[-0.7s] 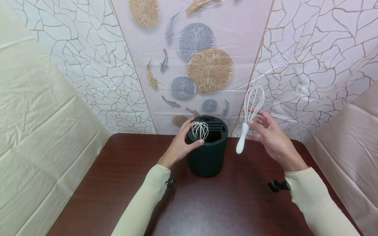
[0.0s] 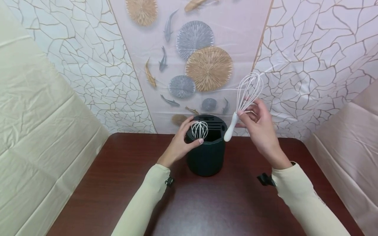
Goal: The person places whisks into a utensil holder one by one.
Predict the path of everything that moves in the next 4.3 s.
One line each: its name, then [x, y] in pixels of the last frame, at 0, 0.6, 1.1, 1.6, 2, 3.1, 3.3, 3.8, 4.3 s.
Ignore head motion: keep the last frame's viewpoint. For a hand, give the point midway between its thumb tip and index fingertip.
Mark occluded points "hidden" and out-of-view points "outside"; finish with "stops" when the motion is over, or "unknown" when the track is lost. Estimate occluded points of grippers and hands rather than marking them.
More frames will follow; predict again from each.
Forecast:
white whisk: [241, 105] [228, 113] [225, 120] [220, 127] [215, 129] [214, 133] stops
right hand: [244, 105] [235, 109] [232, 115] [224, 122] [222, 124] [216, 128] stops

